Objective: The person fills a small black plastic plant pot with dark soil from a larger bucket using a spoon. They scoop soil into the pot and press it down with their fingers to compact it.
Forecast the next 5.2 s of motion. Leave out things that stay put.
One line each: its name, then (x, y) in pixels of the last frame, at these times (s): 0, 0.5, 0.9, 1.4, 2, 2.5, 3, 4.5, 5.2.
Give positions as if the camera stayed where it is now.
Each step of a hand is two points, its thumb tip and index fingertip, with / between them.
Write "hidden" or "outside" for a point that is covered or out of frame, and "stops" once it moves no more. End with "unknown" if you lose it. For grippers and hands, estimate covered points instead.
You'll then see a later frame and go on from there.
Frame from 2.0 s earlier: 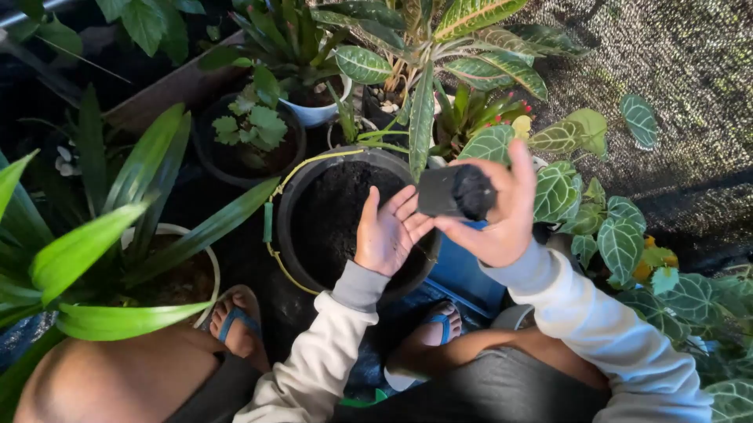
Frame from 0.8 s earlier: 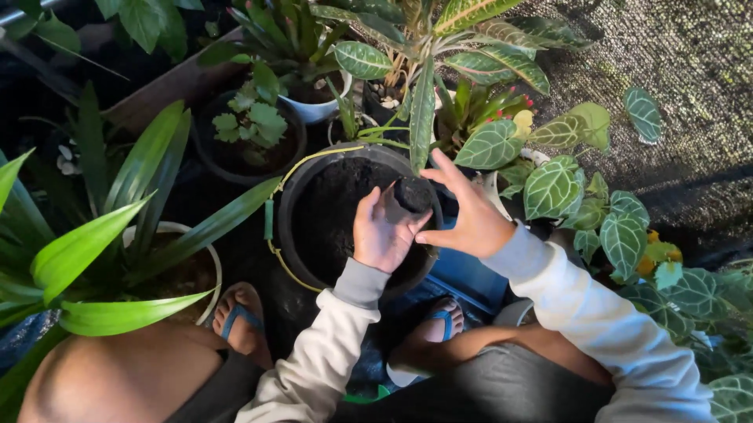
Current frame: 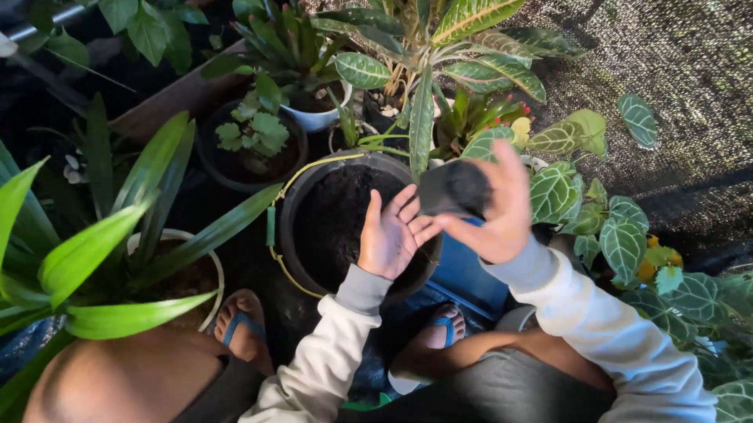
small black plastic plant pot: (454, 190) (419, 207) (448, 189) (407, 201) (455, 194) (409, 205) (425, 214) (411, 204) (450, 201)
left hand: (374, 194)/(416, 188) (373, 193)/(408, 181) (363, 195)/(400, 181) (375, 195)/(389, 178) (362, 195)/(402, 187) (384, 197)/(401, 180) (379, 189)/(421, 195) (386, 200)/(407, 180) (369, 193)/(413, 192)
right hand: (439, 223)/(501, 133) (417, 233)/(433, 158) (434, 220)/(503, 138) (414, 236)/(433, 154) (438, 225)/(509, 141) (416, 238)/(445, 152) (417, 242)/(441, 159) (422, 241)/(455, 153) (440, 231)/(492, 145)

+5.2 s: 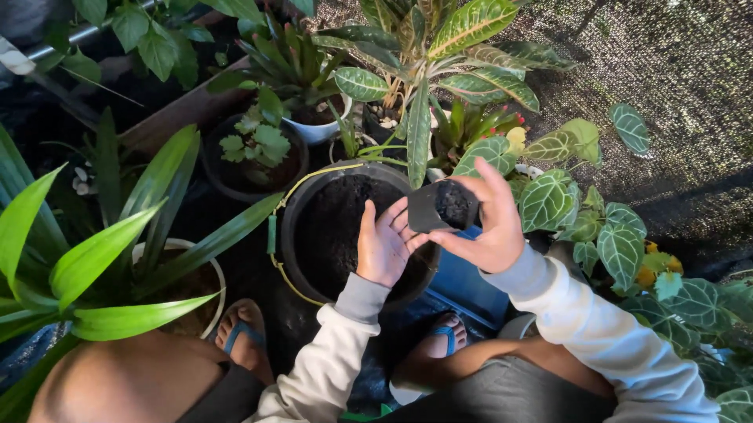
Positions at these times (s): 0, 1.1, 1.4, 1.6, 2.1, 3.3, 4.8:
small black plastic plant pot: (442, 207) (458, 204) (409, 218) (409, 218) (440, 211) (449, 196) hidden
left hand: (366, 201)/(409, 200) (372, 202)/(414, 202) (379, 209)/(408, 199) (387, 203)/(423, 204) (377, 199)/(423, 206) (387, 204)/(378, 190) (390, 189)/(386, 180)
right hand: (434, 235)/(481, 152) (435, 239)/(507, 148) (420, 261)/(431, 174) (418, 256)/(432, 170) (430, 242)/(485, 149) (430, 219)/(447, 176) (486, 259)/(497, 277)

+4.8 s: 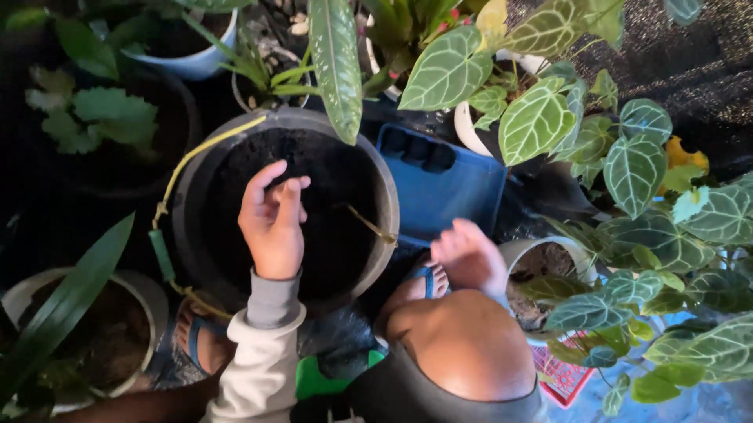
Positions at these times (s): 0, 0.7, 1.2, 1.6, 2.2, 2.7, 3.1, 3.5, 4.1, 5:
small black plastic plant pot: hidden hidden hidden hidden (315, 264) (233, 266) (234, 247) (241, 252) (263, 223) (245, 241)
left hand: (292, 181)/(284, 164) (274, 206)/(262, 184) (283, 214)/(252, 190) (265, 211)/(248, 189) (243, 281)/(216, 227) (199, 267)/(187, 255) (201, 261)/(191, 250) (210, 267)/(196, 258) (213, 246)/(223, 222) (209, 259)/(205, 252)
right hand: (456, 217)/(471, 241) (443, 267)/(432, 233) (545, 148)/(555, 155) (548, 164)/(553, 176) (344, 247)/(351, 248) (258, 216)/(261, 226) (284, 217)/(294, 233) (250, 271)/(263, 242) (267, 239)/(272, 225) (239, 263)/(242, 242)

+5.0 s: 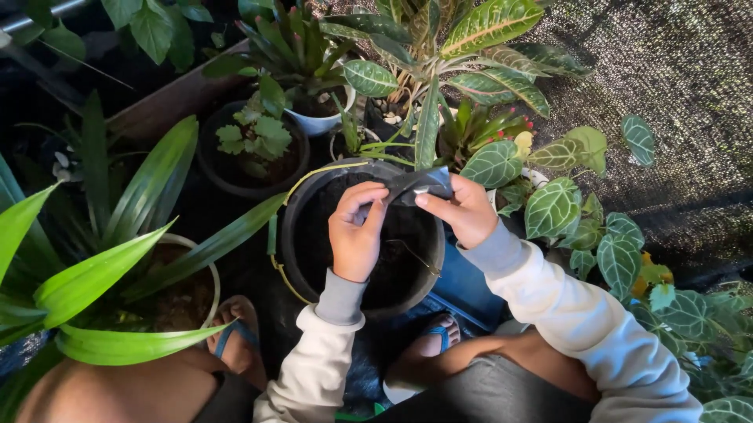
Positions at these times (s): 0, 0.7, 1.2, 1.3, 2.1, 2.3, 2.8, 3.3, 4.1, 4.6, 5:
small black plastic plant pot: (416, 187) (417, 198) (423, 200) (424, 195) (414, 193) (412, 197) (404, 197) (360, 206) (313, 187) (325, 193) (373, 216)
thin metal spoon: (416, 257) (416, 257) (416, 257) (416, 257) (416, 257) (416, 257) (416, 257) hidden hidden (412, 232) (416, 227)
left hand: (383, 198)/(386, 191) (393, 200)/(388, 200) (392, 205)/(395, 189) (393, 204)/(396, 190) (383, 198)/(382, 175) (389, 201)/(381, 175) (377, 195)/(377, 182) (331, 185)/(363, 179) (281, 177)/(305, 169) (294, 179)/(317, 170) (347, 190)/(376, 186)
right hand: (413, 196)/(416, 187) (406, 204)/(409, 198) (413, 191)/(413, 195) (419, 188)/(418, 189) (417, 187)/(414, 187) (412, 189)/(408, 184) (405, 181)/(406, 188) (402, 262)/(416, 248) (398, 216)/(393, 209) (418, 233)/(414, 230) (423, 241)/(424, 239)

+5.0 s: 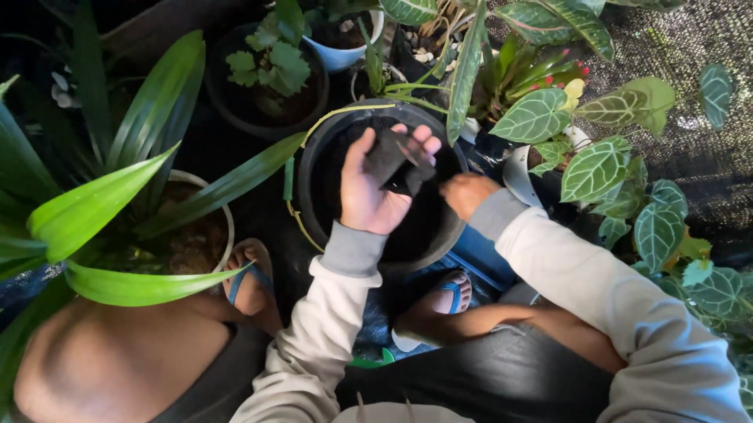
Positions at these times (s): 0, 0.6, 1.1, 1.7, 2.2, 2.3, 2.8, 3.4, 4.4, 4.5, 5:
small black plastic plant pot: (399, 162) (420, 162) (395, 149) (415, 155) (426, 150) (421, 150) (421, 145) (403, 134) (426, 132) (416, 133) (429, 149)
thin metal spoon: (438, 179) (448, 170) (458, 161) (496, 159) (472, 145) (475, 144) (466, 142) hidden (484, 154) (503, 147) (529, 146)
left hand: (371, 129)/(405, 127) (391, 129)/(423, 134) (359, 125)/(389, 124) (381, 137)/(407, 135) (407, 147)/(424, 139) (399, 137)/(422, 122) (402, 138)/(421, 122) (386, 153)/(394, 119) (400, 144)/(416, 121) (389, 140)/(404, 120) (405, 146)/(418, 127)
right hand: (444, 195)/(445, 193) (427, 194)/(426, 197) (489, 144)/(475, 150) (533, 131)/(516, 146) (482, 177)/(473, 166) (489, 192)/(482, 175) (479, 178)/(470, 169) (458, 179)/(459, 184) (513, 136)/(497, 141) (539, 125)/(520, 133) (585, 124)/(556, 134)

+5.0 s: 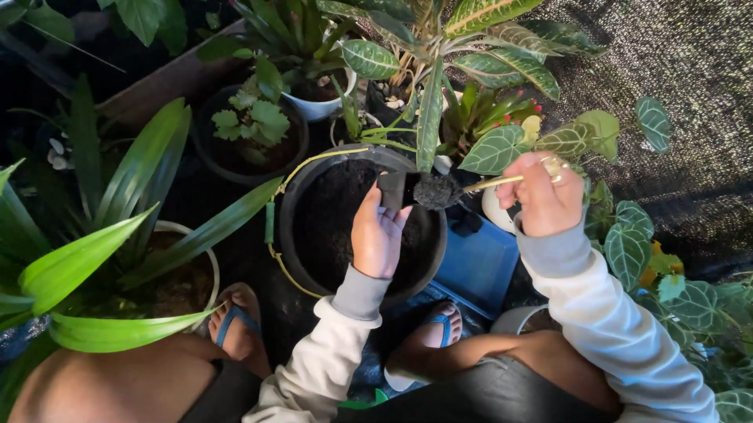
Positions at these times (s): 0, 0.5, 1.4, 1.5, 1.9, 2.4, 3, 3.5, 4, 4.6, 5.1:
small black plastic plant pot: (398, 190) (401, 186) (392, 185) (394, 182) (393, 178) (383, 174) (390, 184) (396, 198) (393, 189) (398, 187) (386, 172)
thin metal spoon: (482, 184) (425, 198) (432, 189) (432, 186) (432, 187) (439, 181) hidden hidden hidden (421, 228) (462, 195)
left hand: (375, 189)/(387, 172) (381, 191)/(390, 176) (365, 185)/(388, 193) (367, 187)/(389, 184) (369, 188)/(388, 176) (362, 190)/(367, 162) (372, 198)/(376, 167) (379, 213)/(380, 177) (374, 203)/(378, 167) (378, 199)/(384, 170) (360, 177)/(368, 154)
right hand: (529, 162)/(506, 172) (445, 190)/(435, 190) (451, 217)/(445, 209) (448, 214)/(442, 207) (448, 206)/(441, 204) (467, 176)/(459, 181) (416, 223)/(411, 223) (423, 242)/(422, 243) (423, 230)/(428, 232) (423, 228)/(412, 233) (501, 180)/(483, 183)

